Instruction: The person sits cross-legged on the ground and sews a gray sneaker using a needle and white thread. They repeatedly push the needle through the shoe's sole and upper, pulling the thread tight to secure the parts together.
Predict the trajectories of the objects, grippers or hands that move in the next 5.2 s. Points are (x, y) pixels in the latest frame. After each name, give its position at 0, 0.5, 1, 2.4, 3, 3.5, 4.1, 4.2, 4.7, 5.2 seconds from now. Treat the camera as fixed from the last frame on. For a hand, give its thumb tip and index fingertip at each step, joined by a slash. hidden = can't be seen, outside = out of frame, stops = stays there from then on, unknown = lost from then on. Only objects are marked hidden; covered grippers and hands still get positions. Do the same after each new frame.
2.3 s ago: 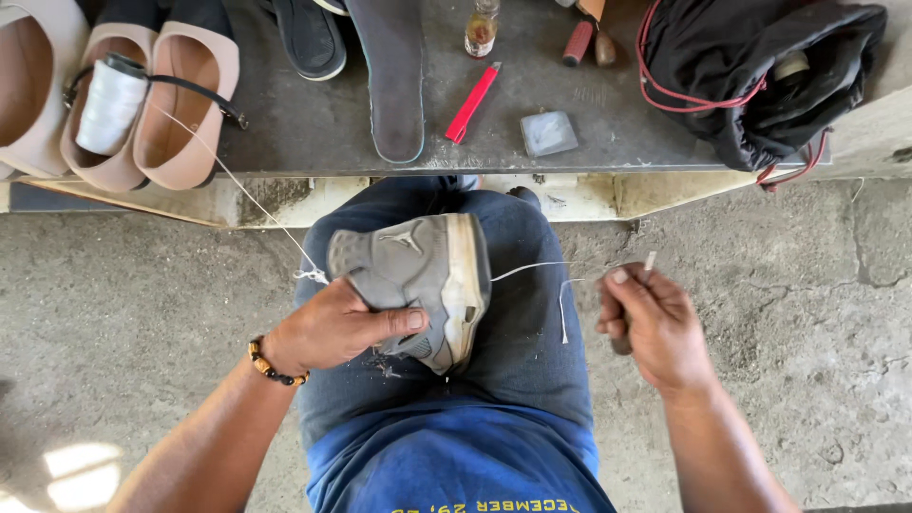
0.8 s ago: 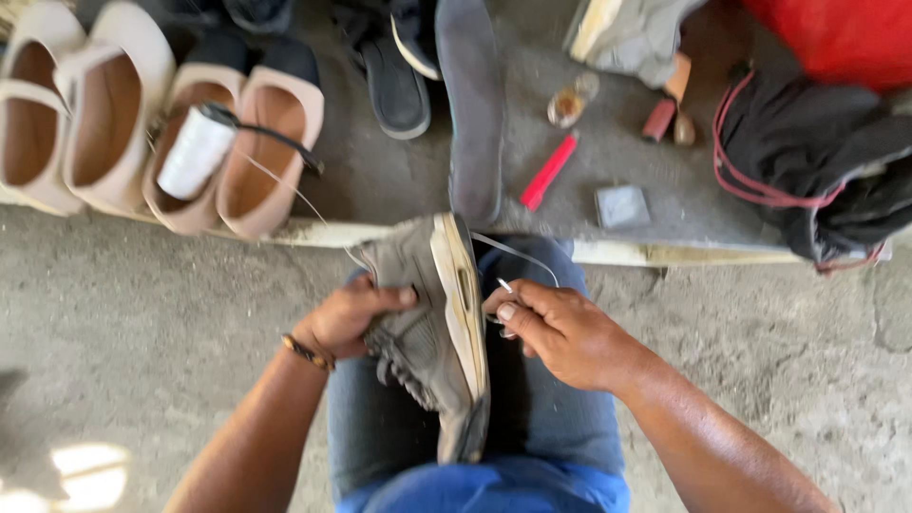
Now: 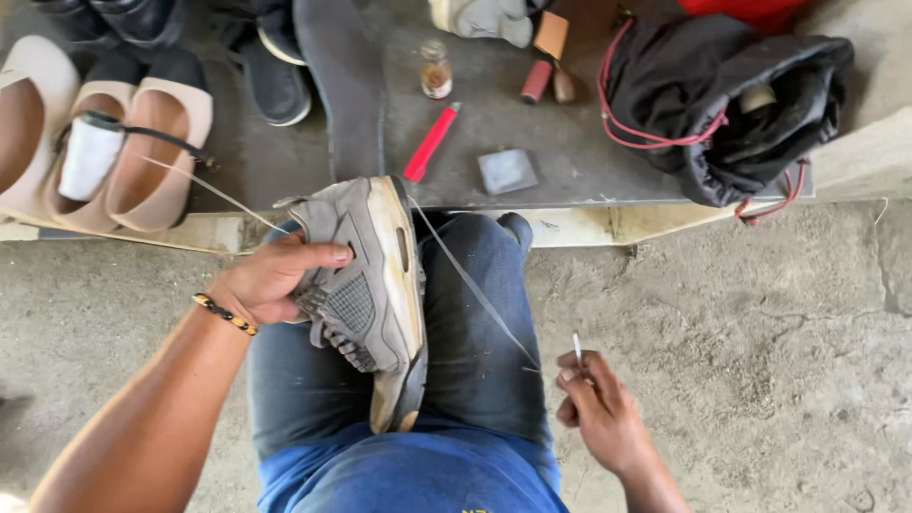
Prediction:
gray sneaker with cream sole: (370, 292) (345, 290) (352, 290) (363, 273) (351, 261) (356, 269) stops
stitching awl with hooked needle: (583, 373) (447, 275) (432, 223) (437, 208) (393, 205) (420, 201) (420, 202) (419, 201) (419, 204) (417, 209)
white thread strand: (473, 289) (377, 249) (374, 177) (336, 182) (336, 182) (124, 125) (231, 209) (232, 205) (157, 150) (186, 157)
left hand: (350, 259)/(361, 261) (324, 265)/(349, 258) (323, 267)/(358, 248) (364, 241)/(384, 223) (368, 227)/(373, 211) (275, 226)/(271, 223) (263, 249)/(270, 239) (253, 248)/(258, 244) (319, 230)/(339, 227) (347, 231)/(361, 235)
right hand: (573, 374)/(556, 371) (442, 287)/(428, 254) (426, 231)/(416, 212) (436, 206)/(422, 204) (394, 202)/(405, 206) (416, 204)/(426, 202) (417, 209)/(431, 210) (417, 207)/(430, 210) (411, 213)/(440, 220) (402, 220)/(435, 224)

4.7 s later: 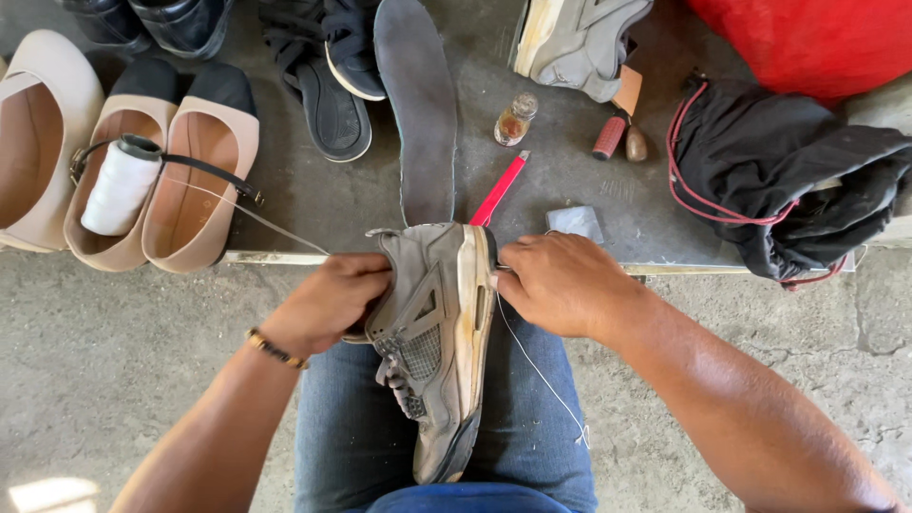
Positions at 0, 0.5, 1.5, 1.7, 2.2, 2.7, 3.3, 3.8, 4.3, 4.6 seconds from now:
gray sneaker with cream sole: (435, 339) (437, 337) (431, 339) (430, 337) (428, 344) (414, 330) stops
stitching awl with hooked needle: (504, 268) (504, 274) (554, 257) (534, 258) (614, 292) (494, 263) (520, 267) (520, 282) stops
white thread strand: (292, 237) (312, 237) (521, 245) (508, 236) (551, 259) (324, 276) (518, 271) (542, 290) (498, 239) (497, 242)
left hand: (396, 287)/(415, 282) (423, 287)/(433, 289) (429, 293)/(430, 301) (421, 282)/(429, 292) (405, 278)/(395, 300) (286, 291)/(278, 320) (342, 281)/(325, 263) (391, 279)/(385, 283) (390, 280)/(378, 307) (386, 285)/(376, 305)
right hand: (500, 279)/(523, 284) (492, 287)/(517, 288) (508, 275)/(561, 286) (494, 291)/(527, 284) (605, 251)/(592, 287) (446, 291)/(486, 288) (510, 268)/(498, 259) (520, 282)/(499, 280) (517, 278)/(502, 265) (519, 277)/(503, 268)

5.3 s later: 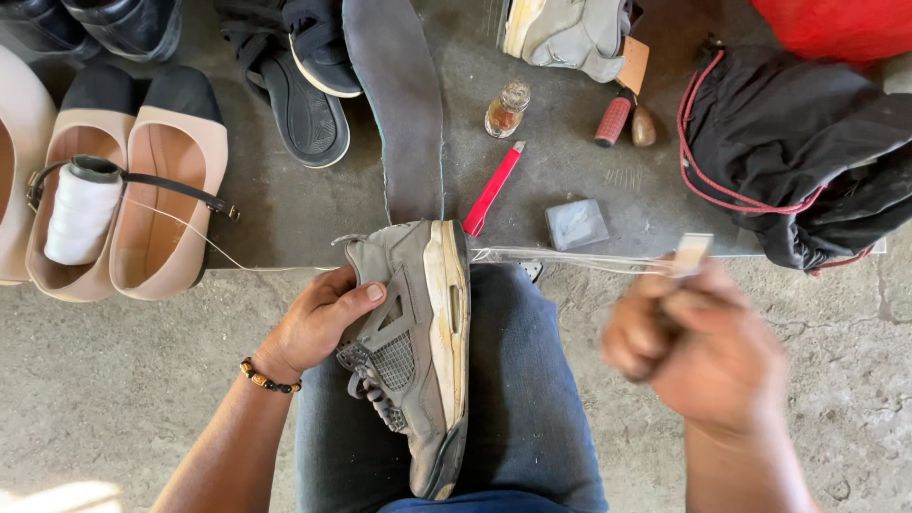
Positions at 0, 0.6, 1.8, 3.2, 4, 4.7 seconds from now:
gray sneaker with cream sole: (413, 346) (409, 344) (411, 340) (401, 357) (411, 363) (417, 366)
stitching awl with hooked needle: (670, 306) (527, 276) (570, 296) (547, 393) (540, 379) (500, 345)
white thread strand: (563, 258) (486, 257) (502, 244) (517, 342) (511, 346) (508, 307)
left hand: (380, 287)/(346, 309) (334, 303)/(343, 291) (399, 304)/(406, 293) (374, 372)/(398, 334) (388, 374)/(404, 335) (411, 376)/(424, 347)
right hand: (685, 308)/(674, 281) (508, 277)/(497, 278) (564, 286)/(551, 271) (537, 409)/(509, 366) (531, 385)/(498, 356) (505, 358)/(488, 350)

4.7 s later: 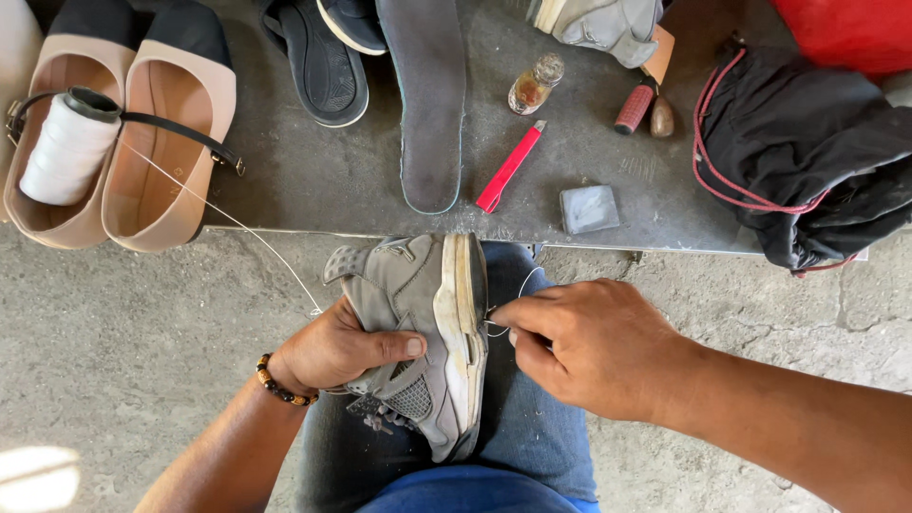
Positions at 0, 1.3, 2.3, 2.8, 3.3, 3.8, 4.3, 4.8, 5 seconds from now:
gray sneaker with cream sole: (425, 339) (441, 341) (431, 340) (414, 327) (410, 348) (413, 351) (406, 346) (405, 337) (405, 336)
stitching awl with hooked needle: (513, 322) (528, 337) (516, 329) (540, 352) (524, 347) (531, 328) (800, 442) (558, 379) (546, 334)
white thread strand: (523, 285) (240, 248) (297, 274) (540, 298) (483, 318) (492, 315) (627, 350) (519, 325) (504, 310)
left hand: (418, 349)/(432, 321) (373, 314)/(381, 314) (393, 332)/(408, 325) (358, 310)/(357, 314) (275, 294)/(263, 324) (279, 293)/(262, 331) (213, 344)/(211, 363) (324, 344)/(335, 354) (328, 339)/(327, 355)
right hand: (518, 335)/(499, 327) (528, 335)/(543, 338) (516, 337)/(542, 329) (544, 345)/(531, 393) (521, 351)/(498, 336) (533, 331)/(516, 322) (862, 478)/(807, 398) (552, 344)/(518, 342) (504, 350)/(528, 313)

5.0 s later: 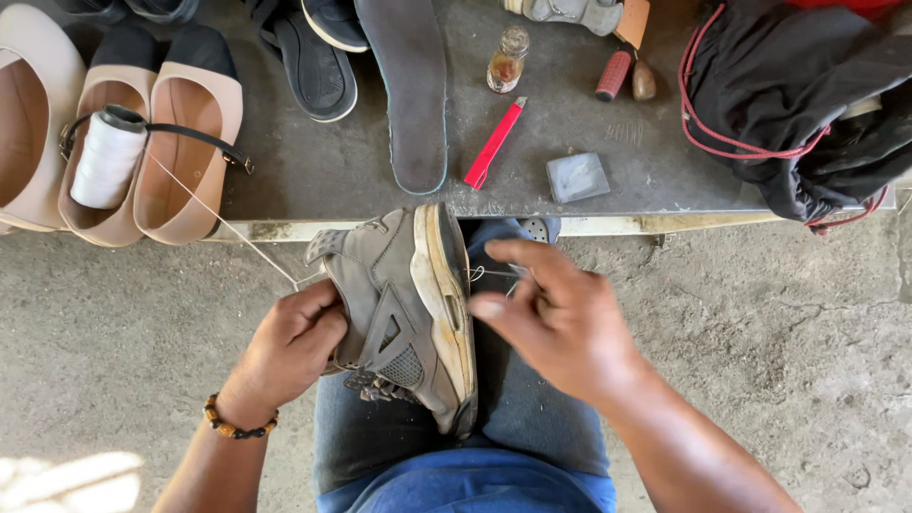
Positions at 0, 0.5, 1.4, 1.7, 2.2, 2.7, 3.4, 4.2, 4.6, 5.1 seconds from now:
gray sneaker with cream sole: (406, 313) (401, 316) (399, 313) (399, 313) (405, 314) (415, 316) (420, 315) (421, 311) (427, 317) (426, 317)
stitching awl with hooked needle: (530, 294) (493, 296) (518, 317) (513, 316) (511, 309) (486, 302) (506, 299) (497, 289) (495, 299) (550, 283)
white thread strand: (487, 272) (330, 325) (489, 271) (489, 271) (489, 271) (489, 271) (285, 249) (300, 288) (290, 268) (516, 276)
left hand: (335, 318)/(333, 332) (309, 335)/(300, 365) (374, 336)/(394, 299) (374, 335)/(393, 299) (391, 335)/(408, 296) (407, 333)/(425, 299) (350, 313)/(354, 298) (266, 328)/(285, 324) (391, 299)/(411, 293) (438, 302)/(442, 291)
right hand: (491, 312)/(511, 274) (448, 306)/(487, 306) (514, 323)/(487, 293) (510, 323)/(483, 296) (528, 321)/(492, 298) (503, 313)/(482, 302) (499, 297)/(513, 297) (510, 301)/(521, 303) (496, 303)/(516, 310) (499, 296)/(562, 297)

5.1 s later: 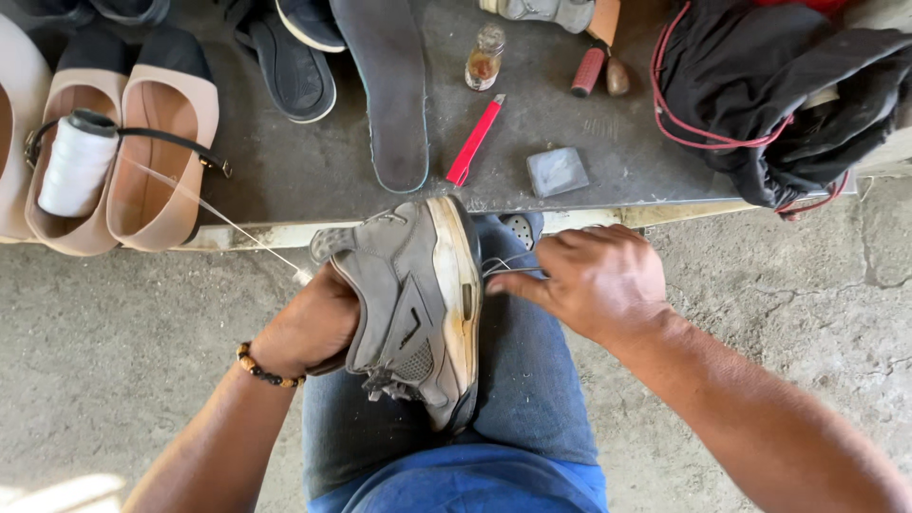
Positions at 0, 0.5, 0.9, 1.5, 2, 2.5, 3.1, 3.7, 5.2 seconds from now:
gray sneaker with cream sole: (413, 309) (403, 306) (386, 306) stops
stitching awl with hooked needle: (536, 269) (556, 340) (495, 298) (506, 278) (504, 304) (515, 288) (507, 281) (587, 325) (539, 280)
white thread strand: (502, 264) (507, 293) (467, 284) (473, 276) (470, 295) (472, 284) (471, 276) (517, 281) (474, 277)
left hand: (425, 293)/(428, 282) (369, 286)/(378, 269) (281, 286)/(261, 320) (296, 286)/(274, 321) (288, 284)/(265, 322) (295, 286)/(257, 324) (295, 284)/(272, 322) (240, 307)/(235, 344) (226, 318)/(245, 318)
right hand: (486, 284)/(548, 283) (543, 306)/(534, 350) (495, 301)/(478, 293) (515, 277)/(499, 272) (509, 306)/(489, 303) (526, 300)/(511, 289) (504, 286)/(491, 276) (589, 315)/(551, 325) (526, 285)/(505, 277)

